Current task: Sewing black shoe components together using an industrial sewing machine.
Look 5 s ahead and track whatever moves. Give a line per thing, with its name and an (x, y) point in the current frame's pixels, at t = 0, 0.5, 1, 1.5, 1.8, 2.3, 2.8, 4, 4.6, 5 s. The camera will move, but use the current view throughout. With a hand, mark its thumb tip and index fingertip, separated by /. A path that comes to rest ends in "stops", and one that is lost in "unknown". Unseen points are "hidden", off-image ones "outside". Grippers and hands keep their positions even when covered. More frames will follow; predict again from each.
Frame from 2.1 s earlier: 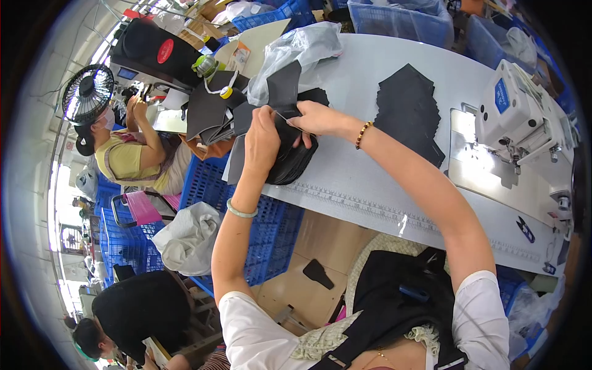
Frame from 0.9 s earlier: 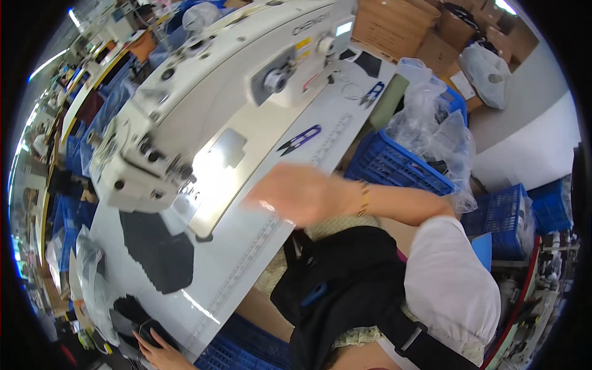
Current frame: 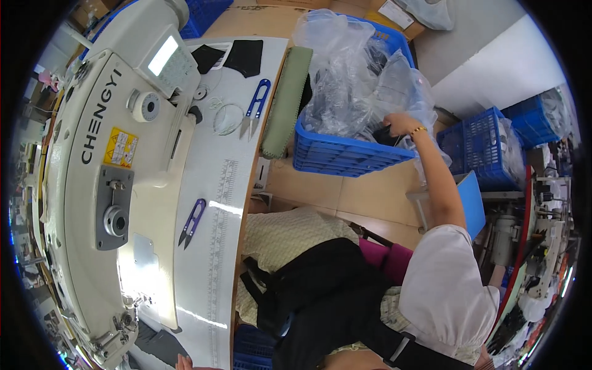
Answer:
small banded bundle of black pieces: (387, 135) (384, 136) (293, 187) (182, 280) (182, 283) stops
stack of black shoe pieces: hidden hidden hidden hidden hidden hidden hidden hidden (388, 121) (398, 114)
white rubber band: hidden hidden hidden hidden hidden hidden hidden hidden (378, 119) (390, 123)
translucent plastic bag: (405, 97) (405, 97) (405, 97) (409, 101) (404, 99) (404, 114) (394, 114) (388, 119) (398, 108) (401, 107)
left hand: outside/(182, 361) (199, 338)/(186, 329) (255, 285)/(217, 259) (176, 286)/(168, 279) (174, 297)/(162, 296) (298, 243)/(296, 235) (373, 139)/(369, 146) (364, 159)/(362, 177) (370, 133)/(366, 153) (368, 131)/(366, 149)
right hand: (394, 137)/(385, 124) (392, 146)/(390, 130) (294, 197)/(297, 172) (421, 118)/(435, 124) (420, 115)/(429, 119) (411, 81)/(409, 82) (386, 103)/(382, 104) (363, 124)/(368, 107) (392, 113)/(405, 93) (401, 114)/(412, 93)

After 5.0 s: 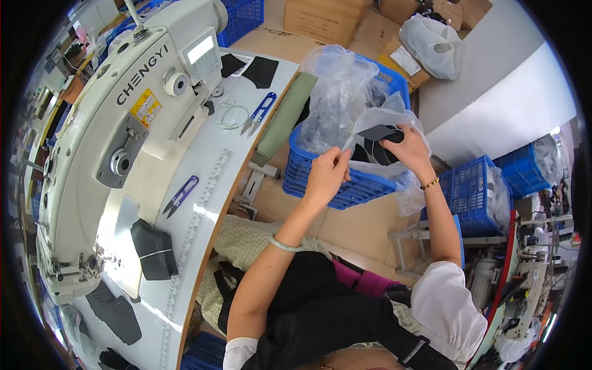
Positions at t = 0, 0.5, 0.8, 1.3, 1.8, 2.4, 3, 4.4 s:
small banded bundle of black pieces: (154, 250) (154, 250) (154, 250) (154, 250) (154, 250) (154, 250) (156, 248) (166, 174)
stack of black shoe pieces: (381, 143) (400, 147) (355, 158) (203, 271) (216, 314) (189, 323) (149, 314) (139, 298)
white rubber band: (372, 150) (389, 143) (357, 158) (189, 286) (179, 334) (218, 122) (208, 132) hidden
translucent plastic bag: (385, 139) (386, 147) (372, 129) stops
left hand: (348, 150)/(345, 167) (357, 162)/(348, 176) (313, 208)/(321, 168) (203, 289)/(202, 251) (215, 335)/(214, 297) (177, 352)/(172, 324) (142, 321)/(145, 306) (142, 307)/(131, 286)
right hand: (383, 143)/(397, 127) (403, 147)/(409, 132) (385, 156)/(368, 124) (225, 261)/(214, 260) (192, 304)/(193, 298) (220, 118)/(220, 110) (182, 240)/(146, 248) (148, 293)/(127, 292)

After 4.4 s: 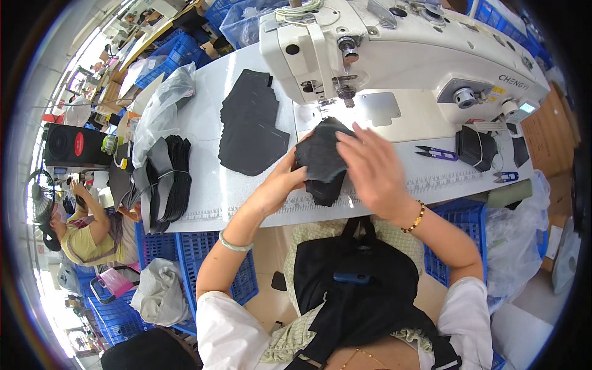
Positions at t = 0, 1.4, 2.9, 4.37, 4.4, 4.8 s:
stack of black shoe pieces: (324, 160) (340, 168) (330, 190) (315, 205) stops
left hand: (315, 168)/(308, 139) (343, 192)/(333, 140) (297, 201)/(332, 171) (283, 202)/(318, 182) stops
right hand: (346, 171)/(342, 148) (349, 181)/(340, 136) (378, 193)/(362, 147) (347, 200)/(353, 180) (346, 200)/(354, 180) (349, 197)/(334, 181)

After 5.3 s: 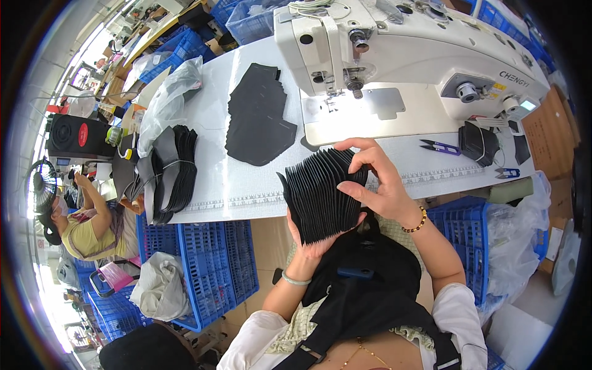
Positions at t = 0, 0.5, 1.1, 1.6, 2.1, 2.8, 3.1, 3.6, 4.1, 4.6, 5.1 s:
stack of black shoe pieces: (323, 194) (327, 193) (330, 194) (330, 194) (330, 194) (329, 191) (326, 187) (320, 172) (317, 167) (360, 150) (360, 152)
stack of black shoe pieces: hidden hidden hidden hidden hidden hidden (362, 157) (376, 144) (396, 138) (404, 117) (421, 106)
left hand: (288, 193)/(327, 174) (290, 200)/(329, 175) (294, 199)/(331, 173) (296, 198)/(331, 174) (297, 203)/(330, 176) (298, 203)/(323, 182) (316, 199)/(325, 178) (309, 171)/(319, 159) (299, 163)/(308, 153) (350, 142)/(367, 135) (352, 145)/(368, 140)
right hand: (345, 189)/(354, 171) (353, 180)/(341, 168) (344, 184)/(341, 168) (345, 185)/(341, 173) (337, 187)/(336, 172) (349, 186)/(342, 177) (356, 176)/(352, 150) (370, 143)/(383, 113) (402, 121)/(391, 104) (391, 155)/(398, 113) (447, 159)/(463, 137)

